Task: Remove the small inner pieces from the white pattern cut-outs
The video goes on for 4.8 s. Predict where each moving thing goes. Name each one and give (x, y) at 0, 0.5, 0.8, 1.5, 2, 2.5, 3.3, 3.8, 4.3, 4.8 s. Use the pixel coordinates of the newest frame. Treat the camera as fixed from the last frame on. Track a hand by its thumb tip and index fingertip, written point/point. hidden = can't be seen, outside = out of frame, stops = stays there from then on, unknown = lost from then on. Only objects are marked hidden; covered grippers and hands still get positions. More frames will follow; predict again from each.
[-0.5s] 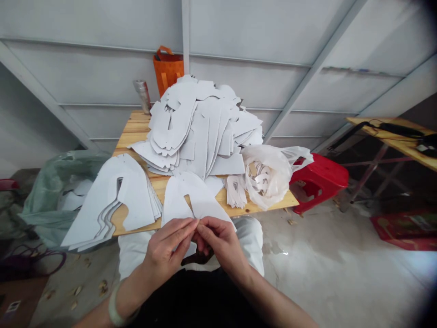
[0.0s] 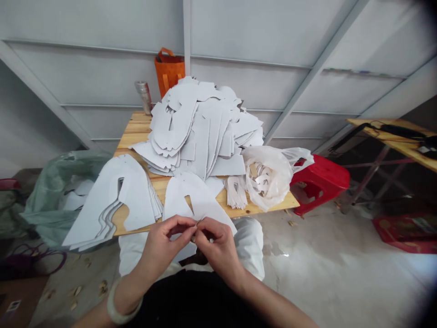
small white U-shaped adhesive piece: (195, 227) (190, 226) (195, 226) (198, 229) (198, 224) (195, 222) (195, 207) (188, 200) stops
brown backing paper: hidden hidden hidden (197, 221) (210, 211) (197, 213) hidden hidden hidden hidden
left hand: (194, 228)/(195, 226) (185, 221)/(184, 228) (191, 228)/(191, 234) (191, 217)/(190, 227) (188, 225)/(184, 231) (183, 218)/(182, 223) (186, 210)/(179, 207) (179, 202)/(184, 194) stops
right hand: (196, 231)/(196, 242) (201, 228)/(200, 236) (196, 222)/(201, 228) (208, 227)/(207, 237) (219, 207)/(218, 213) (209, 222)/(203, 222) (206, 203)/(212, 200) (195, 194)/(193, 194) stops

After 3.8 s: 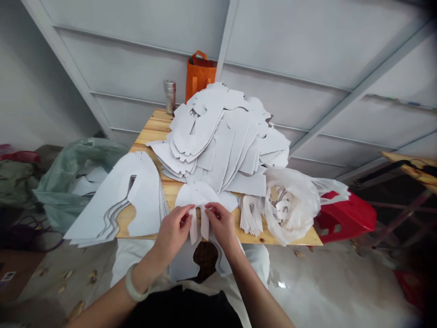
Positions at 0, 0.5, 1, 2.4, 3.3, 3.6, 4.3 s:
left hand: (190, 215)/(196, 206) (188, 214)/(195, 207) (188, 215)/(194, 208) (199, 206)/(203, 209) (198, 207)/(202, 210) (199, 208)/(202, 209) (203, 215)/(202, 209)
right hand: (207, 210)/(204, 208) (205, 210)/(201, 206) (206, 210)/(201, 206) (207, 211)/(202, 207) (213, 234)/(207, 219) (211, 241)/(205, 226) (210, 247)/(203, 228)

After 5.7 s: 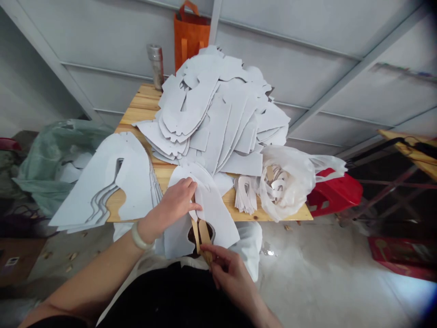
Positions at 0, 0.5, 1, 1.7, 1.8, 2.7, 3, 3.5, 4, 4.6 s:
brown backing paper: (203, 241) (202, 242) (196, 247) (196, 247) (196, 247) (193, 225) (195, 227) (198, 226) (206, 231) (203, 246)
left hand: (199, 207)/(195, 193) (194, 195)/(197, 192) (180, 212)/(189, 204) (187, 216)/(191, 213) (187, 216)/(190, 213) (187, 216)/(189, 208) (186, 217)/(191, 212) (187, 217)/(194, 212) (187, 217)/(194, 216) (188, 218)/(195, 218)
right hand: (211, 267)/(198, 249) (219, 274)/(202, 252) (218, 273)/(217, 277) (201, 220)/(195, 212) (200, 215)/(192, 210) (202, 220)/(192, 218) (199, 222)/(192, 218) (203, 231)/(194, 231) (208, 240)/(208, 246) (204, 242)/(207, 253)

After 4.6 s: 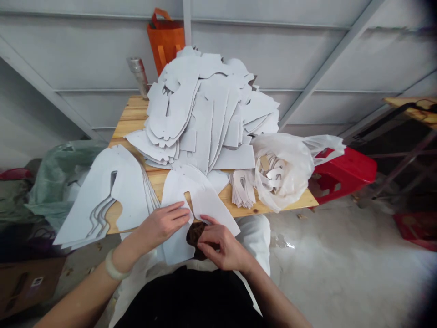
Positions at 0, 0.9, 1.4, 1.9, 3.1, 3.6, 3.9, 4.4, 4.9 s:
small white U-shaped adhesive piece: (193, 197) (194, 199) (192, 193) (190, 192) (113, 178) (100, 180) stops
brown backing paper: (192, 247) (191, 271) hidden hidden hidden hidden hidden hidden hidden
white shoe-upper pattern cut-out: (190, 190) (190, 190) (190, 190) (188, 189) (110, 177) (100, 178) stops
small white U-shaped adhesive piece: hidden hidden hidden hidden (242, 180) (240, 181) (240, 182) (243, 185) (184, 226)
left hand: (184, 220)/(191, 219) (189, 218)/(185, 215) (183, 207)/(182, 191) (179, 197)/(181, 187) (93, 168)/(97, 165) (141, 184)/(147, 182) (202, 186)/(210, 183) (235, 181)/(233, 182) (176, 216)/(177, 217)
right hand: (200, 243)/(204, 254) (193, 282)/(203, 283) (192, 229)/(196, 204) (194, 199)/(197, 185) (237, 192)/(236, 188) (242, 192)/(241, 193) (242, 192)/(240, 194) (243, 196)/(243, 194) (200, 226)/(202, 230)

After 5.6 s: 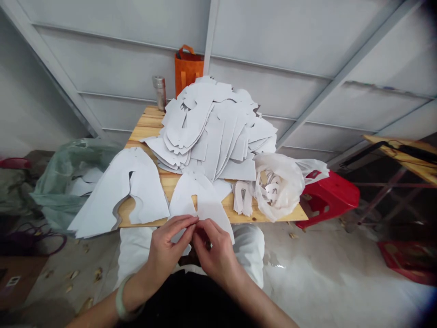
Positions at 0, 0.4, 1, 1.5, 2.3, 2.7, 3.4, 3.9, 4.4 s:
small white U-shaped adhesive piece: (195, 223) (198, 224) (196, 226) (197, 226) (198, 222) (196, 224) (196, 229) (201, 235) (200, 230)
left hand: (192, 225)/(198, 220) (193, 228)/(201, 224) (191, 229)/(200, 224) (191, 229)/(199, 224) (191, 231)/(201, 224) (192, 227)/(196, 228) (190, 231)/(194, 233) (191, 227)/(194, 237) (193, 227)/(190, 233)
right hand: (196, 232)/(190, 232) (197, 223)/(197, 233) (196, 224)/(195, 235) (196, 224)/(196, 237) (199, 224)/(197, 236) (198, 228)/(195, 238) (204, 224)/(204, 228) (212, 226)/(211, 234) (222, 217)/(219, 225)

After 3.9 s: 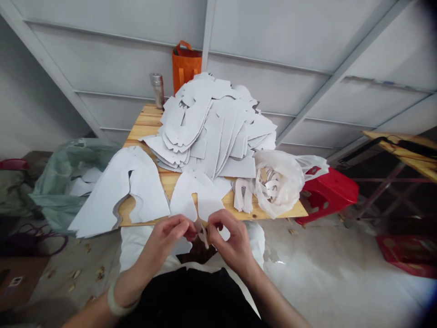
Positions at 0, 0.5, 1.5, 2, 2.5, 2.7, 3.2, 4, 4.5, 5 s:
small white U-shaped adhesive piece: (202, 233) (201, 229) (200, 227) (198, 218) (200, 201) (200, 198) stops
left hand: (192, 226)/(195, 235) (194, 225)/(191, 231) (194, 226)/(190, 220) (192, 215)/(180, 206) (191, 198)/(190, 202) (191, 198)/(194, 198) (188, 198)/(193, 191) (187, 199)/(193, 193) (187, 200)/(193, 193) (190, 194)/(194, 194)
right hand: (213, 225)/(212, 232) (223, 215)/(221, 223) (200, 229)/(205, 228) (206, 215)/(214, 208) (210, 201)/(213, 201) (209, 198)/(210, 197) (205, 197)/(200, 191) stops

